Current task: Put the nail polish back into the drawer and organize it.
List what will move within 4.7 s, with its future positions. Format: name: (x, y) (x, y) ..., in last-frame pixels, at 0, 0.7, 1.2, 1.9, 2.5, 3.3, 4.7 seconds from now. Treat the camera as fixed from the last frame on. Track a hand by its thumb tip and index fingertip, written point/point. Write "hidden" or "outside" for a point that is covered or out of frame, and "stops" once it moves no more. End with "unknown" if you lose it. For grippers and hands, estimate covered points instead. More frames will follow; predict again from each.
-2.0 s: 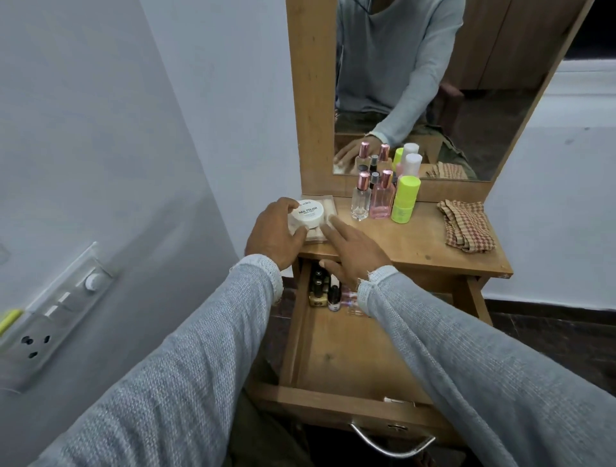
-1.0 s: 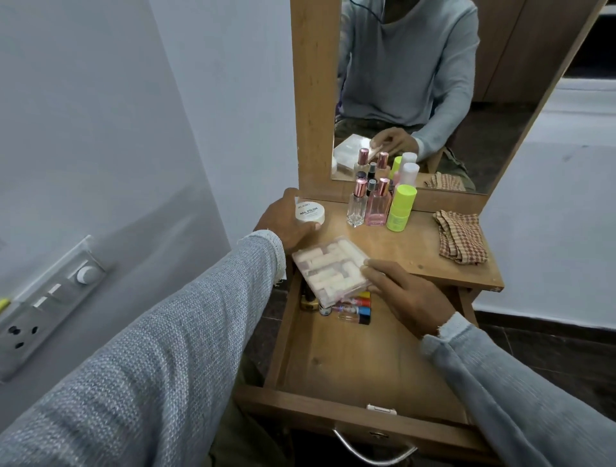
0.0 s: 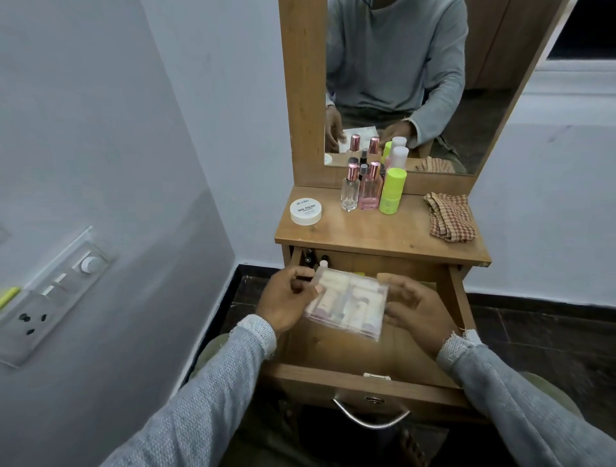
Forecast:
clear plastic compartment box: (347, 302) (354, 338) (331, 328) (327, 326) stops
left hand: (321, 287)/(316, 274) (348, 346)/(353, 317) (339, 363)/(345, 314) (325, 349)/(338, 311) (324, 348)/(338, 309) (327, 349)/(338, 308) (341, 265)/(343, 258)
right hand: (381, 302)/(377, 278) (370, 323)/(372, 311) (350, 317)/(361, 315) (347, 317)/(353, 313) (346, 317)/(353, 313) (347, 317)/(353, 313) (391, 238)/(392, 239)

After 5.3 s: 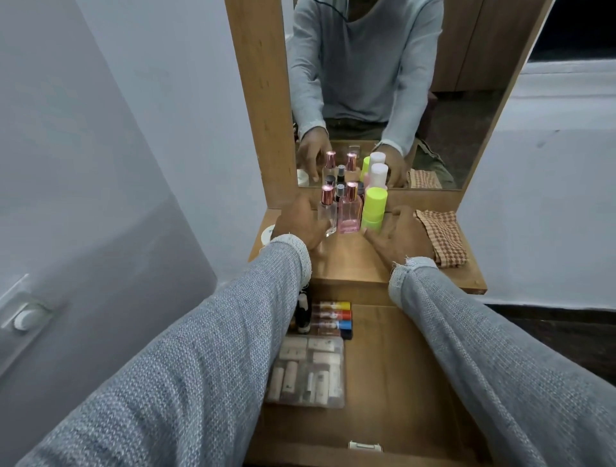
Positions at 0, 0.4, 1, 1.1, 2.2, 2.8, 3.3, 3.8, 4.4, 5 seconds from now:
clear perfume bottle with rose cap: (327, 211) (311, 207) (299, 200) stops
neon green bottle: (373, 209) (375, 209) (361, 225) (344, 229) (290, 236) stops
pink perfume bottle with rose cap: (349, 210) (349, 210) (349, 210) (349, 210) (351, 205) (371, 207) (391, 210) stops
small blue spray bottle: (340, 197) (340, 197) (340, 197) (340, 197) (340, 197) (340, 197) (340, 197) (339, 203) (323, 217) (312, 218)
left hand: (333, 213)/(319, 207) (317, 209)/(308, 209) (294, 213)/(284, 202) (285, 215)/(275, 206) (265, 237)/(258, 212) (268, 251)/(263, 226) (318, 274)/(319, 254) (326, 268)/(331, 250) (325, 274)/(334, 259) (325, 278)/(334, 259)
right hand: (362, 228)/(393, 213) (360, 224)/(385, 215) (349, 239)/(367, 226) (332, 246)/(349, 230) (330, 214)/(358, 213) unknown

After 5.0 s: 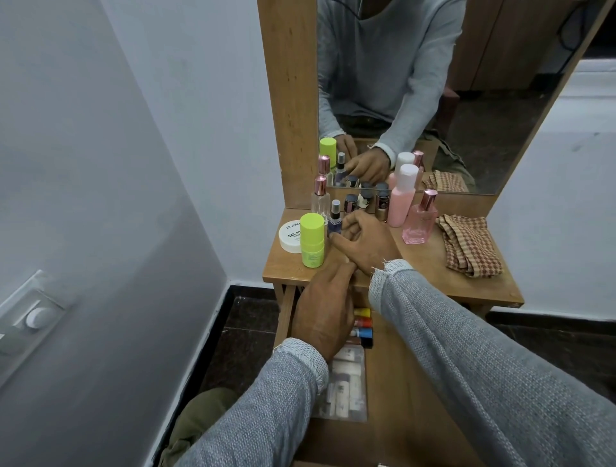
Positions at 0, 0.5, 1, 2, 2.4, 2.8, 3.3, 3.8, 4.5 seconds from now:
small glass bottle with dark cap: (349, 205) (350, 206) (354, 244) (355, 247) (353, 250) (360, 292) (395, 344) (389, 341) (387, 319)
small white-labelled bottle with black cap: (363, 200) (363, 200) (363, 200) (362, 205) (361, 207) (409, 304) (411, 341) (406, 342) (399, 317)
left hand: (349, 285)/(360, 265) (347, 283)/(355, 266) (360, 260)/(347, 230) (359, 252)/(344, 249) (359, 252)/(343, 250) (380, 299)/(360, 299) (395, 352)/(386, 348) (392, 348)/(387, 335) (385, 329)/(382, 309)
right hand: (331, 234)/(341, 229) (348, 210)/(350, 185) (349, 240)/(357, 232) (356, 197)/(351, 192) (370, 206)/(369, 190) (404, 302)/(406, 290) (408, 350)/(398, 336) (403, 353)/(400, 322) (394, 330)/(399, 313)

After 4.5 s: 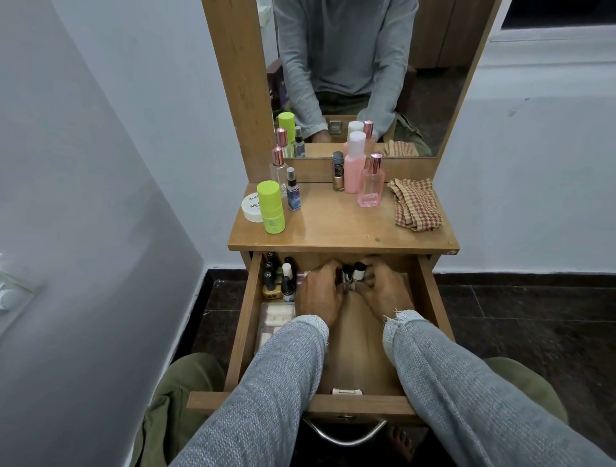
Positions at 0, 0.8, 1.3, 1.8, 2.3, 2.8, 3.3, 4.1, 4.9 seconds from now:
small amber bottle with dark cap: (338, 173) (338, 173) (338, 173) (338, 173) (338, 173) (338, 173) (339, 173) (347, 260) (369, 270)
left hand: (345, 285)/(342, 267) (330, 276)/(331, 266) (329, 273)/(331, 268) (327, 275)/(331, 269) (339, 253)/(337, 256) (328, 181)/(337, 159) (338, 172)/(332, 164) (342, 259)/(342, 231) (330, 293)/(336, 276)
right hand: (354, 286)/(359, 271) (353, 281)/(357, 271) (354, 280)/(359, 273) (362, 282)/(359, 272) (355, 251)/(359, 254) (364, 225)/(363, 227) (363, 224)/(363, 226) (350, 283)/(351, 256) (366, 281)/(371, 273)

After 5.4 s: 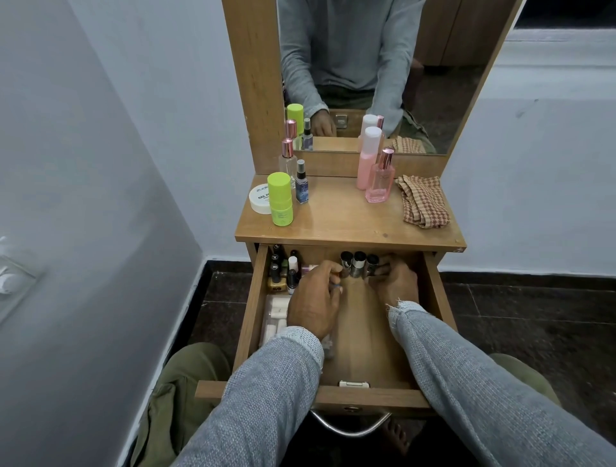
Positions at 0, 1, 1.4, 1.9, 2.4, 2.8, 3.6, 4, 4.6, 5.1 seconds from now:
neon green bottle: (281, 198) (281, 198) (281, 198) (281, 198) (281, 198) (281, 198) (281, 198) (281, 198) (282, 198) (365, 287)
small blue spray bottle: (301, 183) (301, 183) (301, 183) (301, 183) (301, 183) (301, 183) (309, 174) (304, 193) (272, 244) (316, 267)
left hand: (336, 287)/(342, 271) (335, 286)/(340, 269) (334, 287)/(339, 270) (333, 284)/(336, 270) (311, 215)/(312, 206) (269, 170)/(272, 164) (265, 157)/(267, 147) (312, 196)/(305, 194) (278, 246)/(275, 243) (322, 271)/(318, 263)
right hand: (372, 277)/(373, 272) (369, 277)/(373, 272) (371, 279)/(374, 273) (370, 279)/(379, 273) (351, 236)/(359, 238) (323, 191)/(326, 186) (310, 160)/(312, 155) (298, 192)/(303, 186) (273, 197)/(282, 179) (357, 297)/(362, 273)

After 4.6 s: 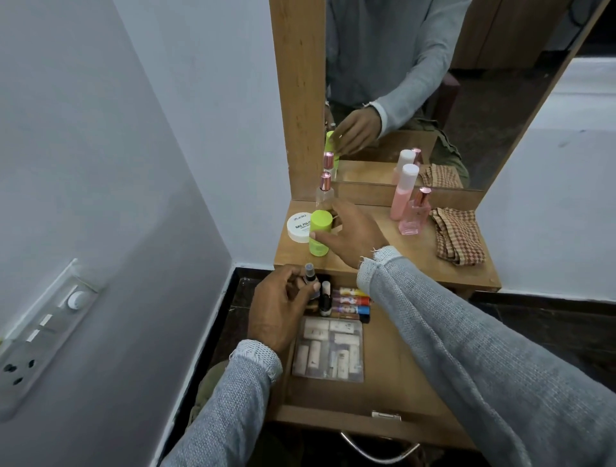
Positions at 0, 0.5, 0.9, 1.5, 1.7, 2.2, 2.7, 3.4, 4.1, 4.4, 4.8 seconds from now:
neon green bottle: (320, 233) (397, 325) (391, 342) (385, 345) (385, 345) (385, 345) (385, 345) (385, 345) (385, 345) (387, 344) (427, 326)
small blue spray bottle: (311, 280) (351, 303) (378, 318) (385, 318) (386, 319) (417, 305) (414, 295) stops
left hand: (316, 282)/(313, 279) (356, 307)/(352, 298) (377, 323)/(376, 316) (370, 328)/(379, 322) (368, 327)/(378, 321) (363, 325)/(377, 318) stops
right hand: (312, 234)/(321, 215) (389, 334)/(395, 311) (381, 356)/(391, 331) (398, 339)/(388, 316) (390, 335)/(384, 315) (411, 310)/(422, 308) (408, 306)/(419, 304) (421, 309)/(422, 305) (401, 366)/(400, 331) (374, 357)/(379, 333) (417, 338)/(437, 301)

